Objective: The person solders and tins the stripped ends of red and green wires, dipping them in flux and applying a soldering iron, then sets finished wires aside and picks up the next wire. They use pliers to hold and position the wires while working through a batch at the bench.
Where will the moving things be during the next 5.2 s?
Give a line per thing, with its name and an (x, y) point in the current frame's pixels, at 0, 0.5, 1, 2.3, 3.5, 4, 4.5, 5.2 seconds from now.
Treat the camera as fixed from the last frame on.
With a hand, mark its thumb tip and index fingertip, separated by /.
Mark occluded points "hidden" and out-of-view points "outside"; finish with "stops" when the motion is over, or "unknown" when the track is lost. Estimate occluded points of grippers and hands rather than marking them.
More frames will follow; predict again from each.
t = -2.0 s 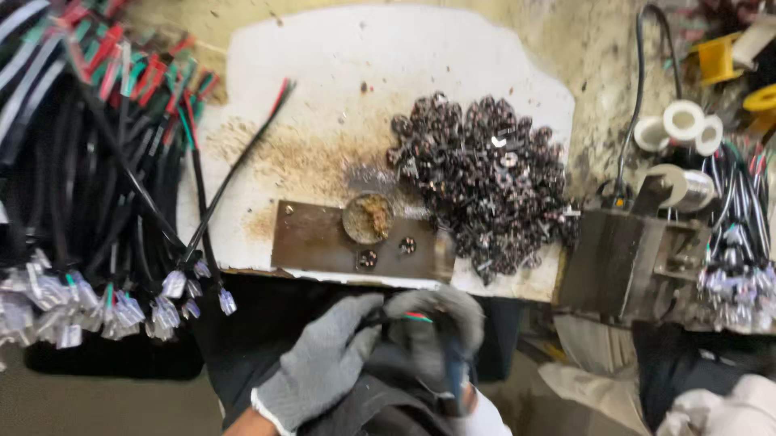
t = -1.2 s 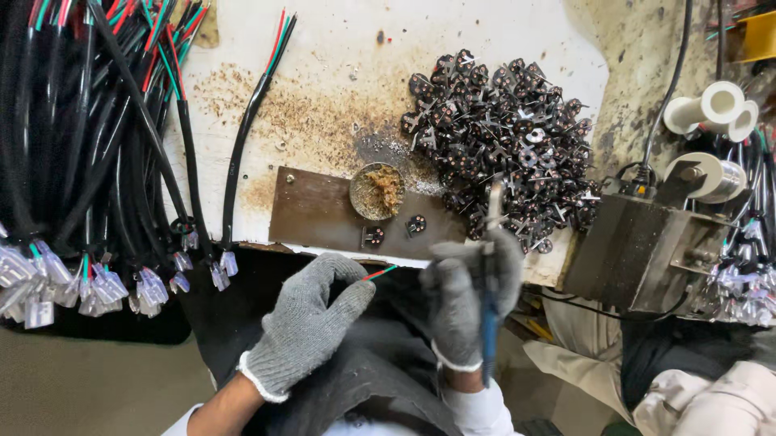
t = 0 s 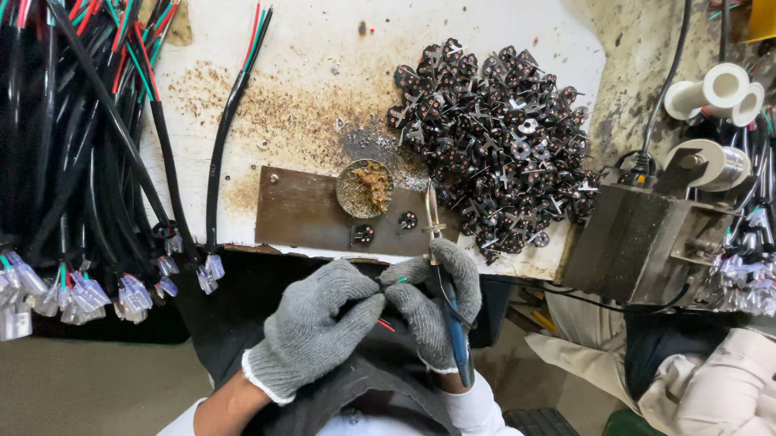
blue-handled soldering iron: (447, 294) (444, 285) (434, 277) (436, 311) (443, 302) (419, 310) (521, 333) (460, 288)
black cable with red and green wires: (378, 303) (377, 306) (342, 209) (362, 246) (365, 243) (365, 243) (355, 250) (354, 249)
left hand: (380, 305)/(375, 291) (378, 297)/(376, 282) (363, 199)/(351, 207) (362, 258)/(354, 251) (367, 253)/(357, 249) (367, 258)/(355, 251) (366, 252)/(356, 249) (366, 247)/(354, 245)
right hand: (395, 292)/(435, 245) (392, 288)/(429, 236) (396, 253)/(415, 246) (396, 312)/(404, 285) (403, 295)/(405, 274) (388, 297)/(393, 278) (481, 304)/(491, 277) (436, 268)/(446, 256)

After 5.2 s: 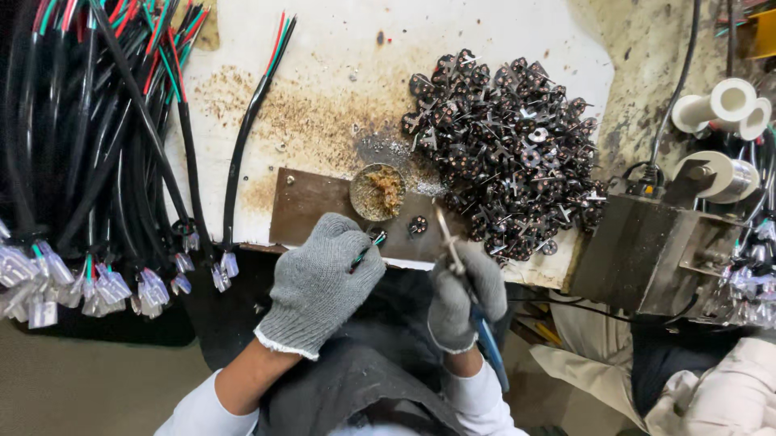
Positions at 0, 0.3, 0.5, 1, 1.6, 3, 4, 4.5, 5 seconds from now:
blue-handled soldering iron: (468, 294) (450, 281) (446, 297) (456, 299) (449, 293) (457, 272) (408, 271) (409, 280) (464, 299)
black cable with red and green wires: (365, 252) (362, 255) (359, 270) (380, 276) (391, 286) (375, 266) (375, 254) (366, 249) (369, 251)
small round black switch contact: (376, 234) (374, 236) (375, 246) (382, 259) (388, 265) hidden (395, 253) (378, 243) (378, 244)
left hand: (376, 251)/(365, 248) (375, 255)/(359, 249) (375, 288)/(358, 257) (377, 302)/(374, 286) (384, 294)/(381, 283) (379, 268)/(372, 262) (371, 262)/(366, 257) (368, 257)/(358, 247) (371, 256)/(361, 252)
right hand: (445, 274)/(454, 262) (426, 259)/(432, 248) (418, 275)/(416, 264) (412, 301)/(452, 264) (402, 300)/(437, 253) (416, 261)/(436, 238) (369, 262)/(390, 253) (385, 256)/(395, 251) (434, 287)/(429, 273)

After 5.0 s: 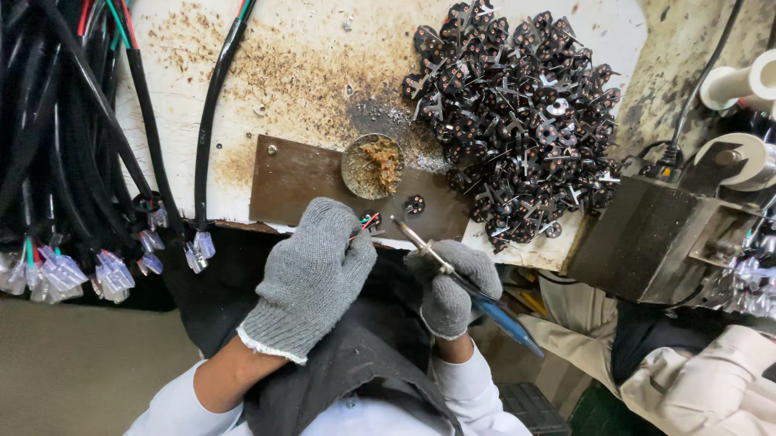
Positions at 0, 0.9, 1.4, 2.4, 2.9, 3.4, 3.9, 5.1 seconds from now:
blue-handled soldering iron: (461, 281) (428, 301) (443, 294) (417, 303) (540, 322) (458, 278) (441, 280) (445, 231)
black cable with red and green wires: (361, 228) (364, 228) (366, 228) (350, 229) (355, 225) (359, 222) (359, 222) (296, 209)
small round black switch contact: (371, 222) (369, 222) (371, 222) (352, 224) (358, 220) (362, 219) (364, 219) (303, 204)
left hand: (363, 234)/(352, 230) (368, 240)/(355, 240) (369, 240)/(357, 240) (354, 239)/(339, 240) (355, 232)/(342, 233) (359, 232)/(347, 230) (364, 236)/(351, 231) (304, 217)/(290, 221)
right hand: (430, 268)/(424, 251) (402, 285)/(409, 265) (415, 284)/(421, 260) (387, 293)/(392, 268) (464, 255)/(469, 232) (427, 267)/(428, 239) (409, 268)/(414, 249) (412, 216)/(428, 195)

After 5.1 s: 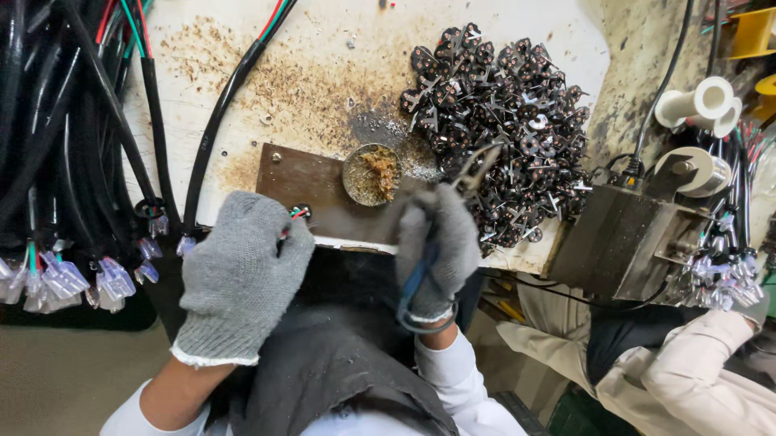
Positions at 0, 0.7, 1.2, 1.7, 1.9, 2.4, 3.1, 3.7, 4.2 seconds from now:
blue-handled soldering iron: (436, 236) (431, 265) (442, 265) (414, 264) (417, 259) (435, 283) (426, 235) (425, 254) (402, 252)
black cable with red and green wires: (293, 217) (333, 223) (332, 222) (331, 223) (331, 224) (335, 223) (334, 223) (333, 228) (293, 287)
small round black switch contact: (301, 212) (338, 219) (338, 218) (337, 217) (337, 220) (338, 220) (336, 221) (335, 225) (308, 275)
small round black switch contact: hidden (400, 226) (383, 234) (384, 229) (369, 218) stops
small round black switch contact: hidden hidden hidden hidden hidden (407, 200) (401, 199) (407, 225) hidden
left hand: (302, 225)/(288, 228) (336, 231)/(322, 235) (336, 228)/(322, 234) (336, 228)/(320, 233) (338, 233)/(320, 234) (338, 230)/(321, 236) (335, 230)/(321, 234) (337, 234)/(325, 237) (293, 279)/(285, 249)
right hand: (406, 222)/(421, 203) (399, 233)/(417, 223) (413, 235)/(442, 223) (382, 236)/(404, 219) (388, 231)/(409, 213) (417, 246)/(432, 240) (404, 214)/(417, 201) (401, 227)/(416, 216) (398, 232)/(398, 217)

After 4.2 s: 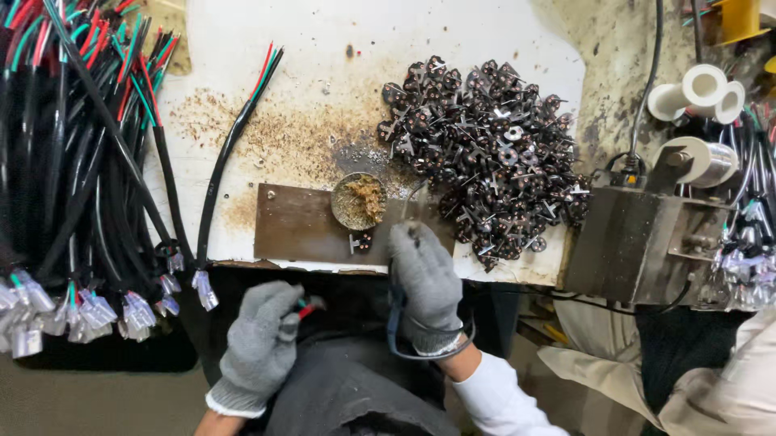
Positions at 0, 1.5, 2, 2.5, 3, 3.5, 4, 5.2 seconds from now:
blue-handled soldering iron: (399, 272) (411, 262) (414, 263) (462, 292) (453, 349) (433, 301) (438, 301) (454, 269)
black cable with red and green wires: (298, 314) hidden outside hidden hidden hidden hidden hidden
black cable with red and green wires: (222, 157) (222, 157) (222, 157) (238, 108) (379, 311) (367, 302) (369, 320) (364, 278)
right hand: (394, 253)/(390, 239) (400, 245)/(403, 231) (403, 235)/(405, 225) (445, 270)/(460, 247) (456, 309)/(473, 289) (387, 304)/(414, 257) (390, 304)/(420, 259) (413, 265)/(443, 248)

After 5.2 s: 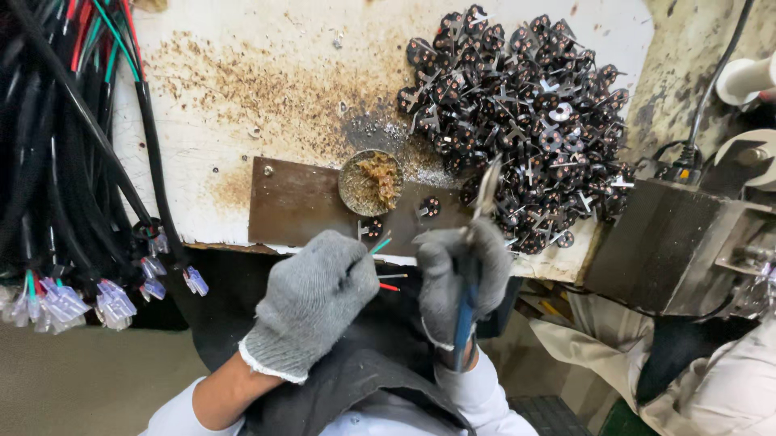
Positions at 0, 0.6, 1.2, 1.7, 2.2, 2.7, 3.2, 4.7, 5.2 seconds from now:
blue-handled soldering iron: (473, 260) (418, 281) (458, 303) (462, 316) (437, 323) (429, 324) (456, 314) (511, 326) (465, 272)
black cable with red and green wires: (373, 266) (354, 256) (366, 229) (355, 268) (356, 270) (355, 275) (357, 274) stops
small round black switch contact: (370, 228) (365, 238) stops
left hand: (365, 259)/(359, 257) (350, 254)/(343, 241) (359, 232)/(347, 235) (365, 276)/(350, 259) (367, 277)/(356, 260) (370, 280)/(358, 263) (371, 279)/(359, 265) (370, 272)/(356, 259) (369, 273)/(355, 265)
right hand: (427, 251)/(464, 237) (394, 255)/(396, 250) (432, 294)/(439, 270) (427, 305)/(430, 281) (409, 324)/(415, 292) (401, 321)/(409, 291) (430, 314)/(432, 286) (488, 307)/(495, 294) (453, 262)/(469, 232)

